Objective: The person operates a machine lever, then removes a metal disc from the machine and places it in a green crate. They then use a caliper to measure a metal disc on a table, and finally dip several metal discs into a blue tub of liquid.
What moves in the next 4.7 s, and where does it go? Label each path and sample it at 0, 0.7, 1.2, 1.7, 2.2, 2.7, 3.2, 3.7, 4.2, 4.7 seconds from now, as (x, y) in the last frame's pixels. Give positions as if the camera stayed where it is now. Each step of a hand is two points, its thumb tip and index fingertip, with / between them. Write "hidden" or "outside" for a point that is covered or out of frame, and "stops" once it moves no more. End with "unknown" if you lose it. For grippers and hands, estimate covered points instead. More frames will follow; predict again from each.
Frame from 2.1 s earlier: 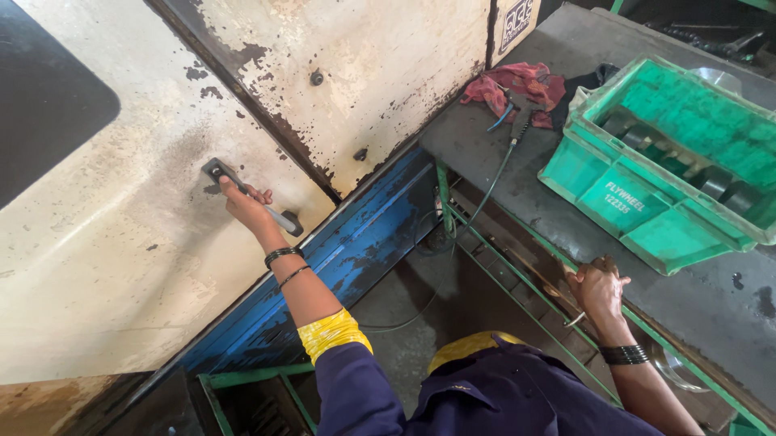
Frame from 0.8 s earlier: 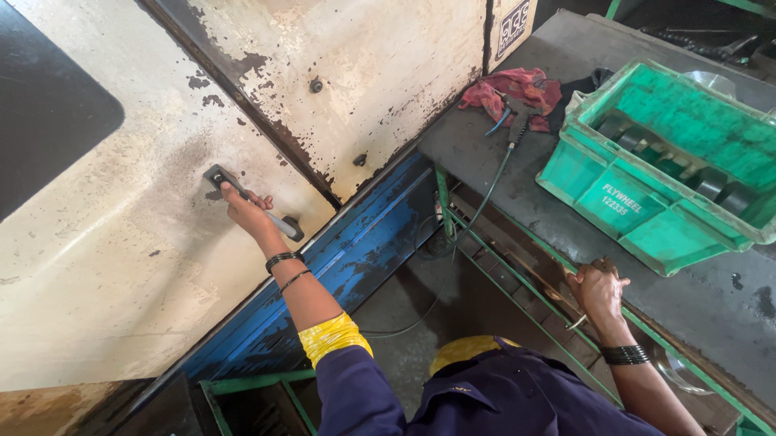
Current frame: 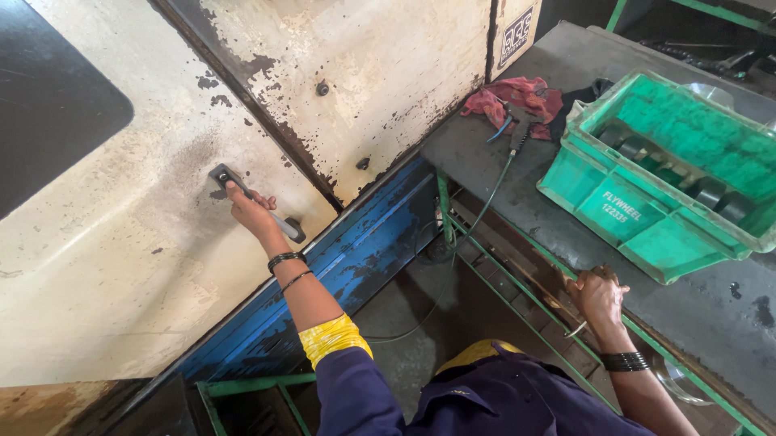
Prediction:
cream sliding machine door with window and handle: (136, 200) (134, 200) (141, 199) (139, 198) (140, 195) (144, 194) (145, 192) (143, 194) (140, 195) (152, 201)

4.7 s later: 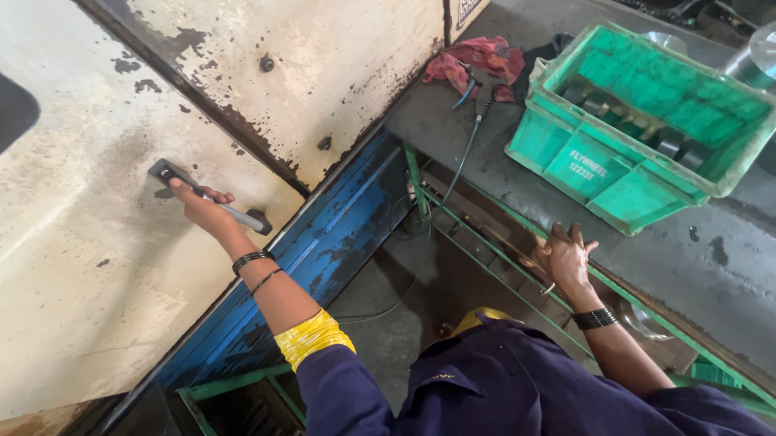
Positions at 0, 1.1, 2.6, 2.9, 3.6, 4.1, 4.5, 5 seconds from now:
cream sliding machine door with window and handle: (97, 206) (104, 206) (162, 212) (165, 211) (170, 209) (86, 266) outside outside
black air blow gun with hose: (484, 91) (484, 91) hidden hidden (350, 254) (336, 213) (264, 152) (273, 175)
left hand: (168, 183)/(205, 196) (176, 210)/(211, 216) (264, 122)/(293, 143) unknown
right hand: (539, 251)/(548, 251) (482, 193)/(491, 175) (385, 162)/(384, 144) (394, 213)/(394, 203) (381, 254)/(375, 249) (372, 215)/(359, 216) (319, 182)/(309, 172) (336, 205)/(323, 198)

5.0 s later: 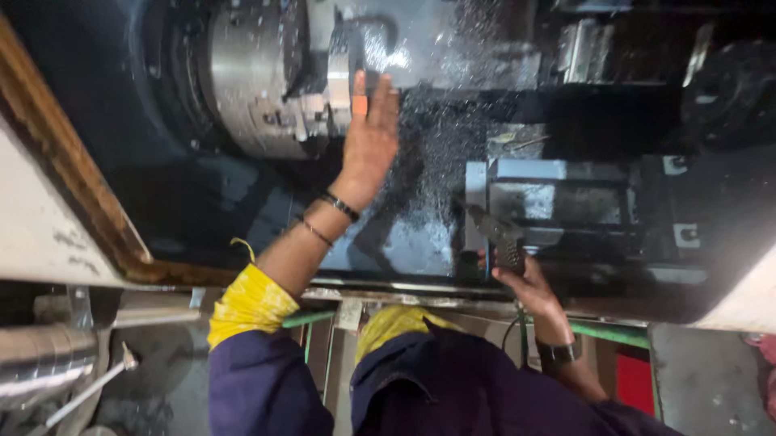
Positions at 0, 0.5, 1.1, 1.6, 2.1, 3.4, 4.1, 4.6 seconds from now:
cream sliding machine door with window and handle: (42, 224) (42, 224) (42, 224) (42, 224) (42, 224) (42, 224) (5, 191) (7, 195)
black air blow gun with hose: (501, 236) (521, 241) (467, 331) (453, 333) (467, 355) (538, 177) (369, 253) (519, 99)
shiny machined metal disc: (347, 75) (410, 72) (388, 212) (352, 251) (361, 268) (182, 420) hidden hidden
left hand: (368, 135)/(389, 96) (436, 114)/(425, 99) (402, 242)/(393, 232) (345, 272)/(342, 268) (358, 260)/(362, 261) (167, 336)/(163, 334) (79, 315)/(107, 312) (79, 309)/(124, 307)
right hand: (494, 272)/(489, 250) (513, 292)/(510, 257) (484, 364)/(477, 319) (474, 366)/(463, 313) (489, 385)/(474, 329) (513, 207)/(525, 200) (380, 275)/(371, 262) (501, 125)/(505, 122)

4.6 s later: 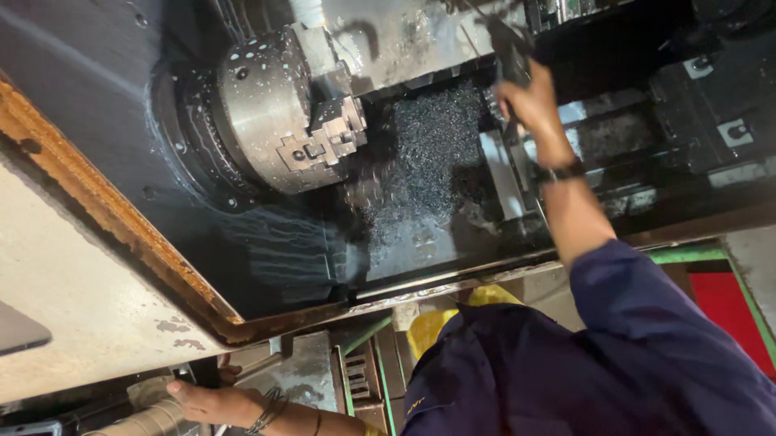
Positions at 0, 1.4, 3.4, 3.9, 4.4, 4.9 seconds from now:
cream sliding machine door with window and handle: (73, 303) (44, 337) (44, 337) (44, 337) (44, 337) (60, 244)
black air blow gun with hose: (509, 55) (548, 250) (415, 162) (420, 172) (425, 182) (451, 213)
left hand: (166, 386)/(202, 372) outside unknown
right hand: (498, 86)/(500, 81) (538, 281)/(538, 276) (413, 188)/(422, 184) (412, 190)/(419, 181) (427, 203)/(430, 189) (453, 217)/(457, 200)

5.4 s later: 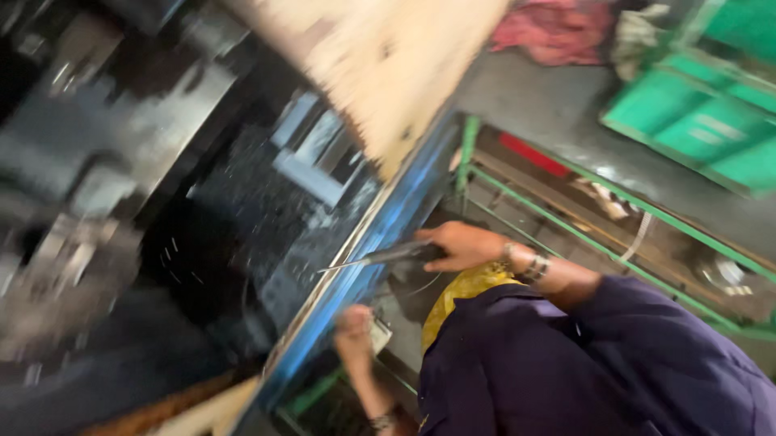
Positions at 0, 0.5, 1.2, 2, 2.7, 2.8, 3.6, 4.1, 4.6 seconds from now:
cream sliding machine door with window and handle: (206, 418) (206, 418) (206, 418) (206, 418) (206, 418) (206, 418) (206, 418) outside outside
black air blow gun with hose: (406, 253) (561, 75) (573, 74) (573, 74) hidden hidden hidden hidden hidden
dark unmachined metal disc: hidden (658, 108) (590, 136) (503, 141) (365, 266) (359, 268) (187, 203) (174, 211) (190, 207)
left hand: (362, 311)/(362, 311) (490, 184)/(500, 180) (595, 164)/(593, 159) (472, 128)/(481, 148) (327, 265)/(345, 259) (328, 261)/(349, 248) outside outside outside
right hand: (430, 264)/(418, 242) (522, 110)/(541, 89) (553, 217)/(559, 213) (532, 193)/(532, 170) (407, 283)/(355, 223) (406, 297)/(334, 249) (238, 238)/(162, 159) (226, 239)/(143, 166) (248, 235)/(148, 170)

